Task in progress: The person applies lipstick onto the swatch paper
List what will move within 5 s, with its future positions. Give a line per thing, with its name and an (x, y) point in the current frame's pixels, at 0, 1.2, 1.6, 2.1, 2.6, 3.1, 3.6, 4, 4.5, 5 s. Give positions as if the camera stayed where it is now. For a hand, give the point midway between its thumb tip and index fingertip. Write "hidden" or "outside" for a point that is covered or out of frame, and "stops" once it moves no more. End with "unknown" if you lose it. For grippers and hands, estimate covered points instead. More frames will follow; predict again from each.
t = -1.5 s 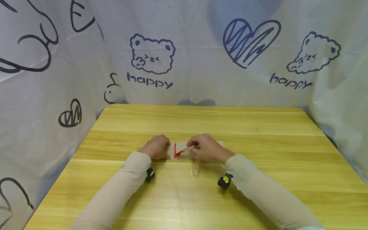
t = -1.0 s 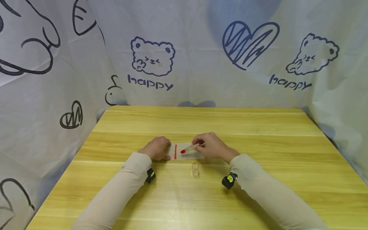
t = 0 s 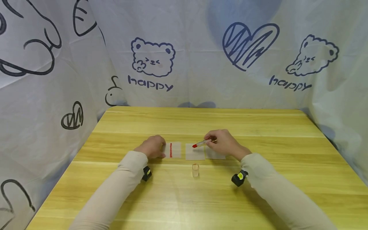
square swatch paper: (172, 150) hidden hidden (165, 144) stops
left hand: (165, 148) (186, 148) stops

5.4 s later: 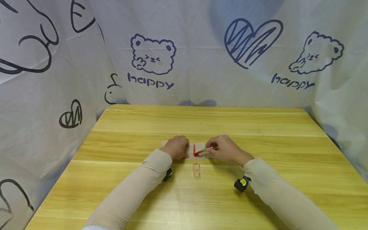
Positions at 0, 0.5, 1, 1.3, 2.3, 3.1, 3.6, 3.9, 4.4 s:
red lipstick tube: (205, 150) (205, 152) (206, 153) (206, 153) (212, 147) (222, 142) stops
left hand: (188, 149) (188, 149) (188, 149) (188, 149) (188, 149) (186, 146) (199, 145) (203, 146) (207, 149)
right hand: (204, 147) (204, 149) (205, 149) (205, 149) (211, 144) (221, 139) stops

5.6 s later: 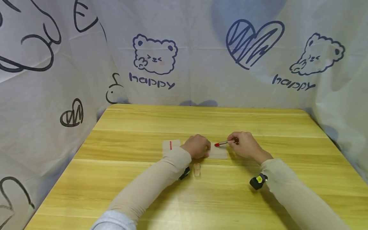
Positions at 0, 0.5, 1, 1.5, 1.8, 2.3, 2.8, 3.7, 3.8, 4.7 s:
red lipstick tube: (225, 142) (225, 144) (226, 146) (226, 149) (226, 151) (227, 152) (227, 152) (222, 137) (219, 136) (200, 142)
left hand: (208, 150) (208, 150) (208, 150) (208, 150) (208, 150) (208, 150) (208, 150) (202, 145) (202, 146) (198, 140)
right hand: (224, 140) (225, 142) (225, 144) (225, 145) (226, 147) (226, 149) (226, 148) (223, 136) (221, 135) (205, 139)

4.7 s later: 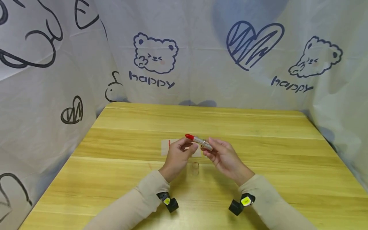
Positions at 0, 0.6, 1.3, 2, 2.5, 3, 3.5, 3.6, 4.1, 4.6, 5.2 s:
red lipstick tube: (200, 141) (198, 143) (197, 143) (200, 145) (208, 143) (217, 142) (217, 144) (217, 144) (218, 143) (216, 143) (210, 150)
clear lipstick cap: (195, 169) (195, 169) (195, 169) (195, 169) (195, 169) (195, 169) (196, 168) (196, 168) (195, 162) (195, 151) (191, 149)
left hand: (197, 140) (196, 140) (195, 140) (193, 138) (198, 141) (192, 155) (195, 168) (194, 169) (195, 162) (193, 153) (193, 149)
right hand: (204, 138) (202, 140) (199, 141) (197, 144) (206, 143) (216, 144) (217, 146) (217, 146) (218, 144) (215, 144) (210, 149)

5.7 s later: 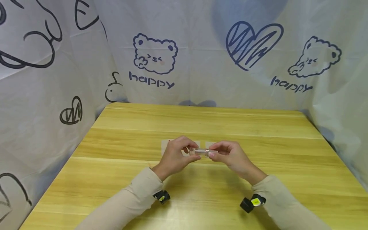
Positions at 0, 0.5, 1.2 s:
red lipstick tube: (206, 152) (206, 155) (214, 148)
clear lipstick cap: (195, 151) (197, 153) (212, 141)
left hand: (198, 151) (198, 152) (188, 139)

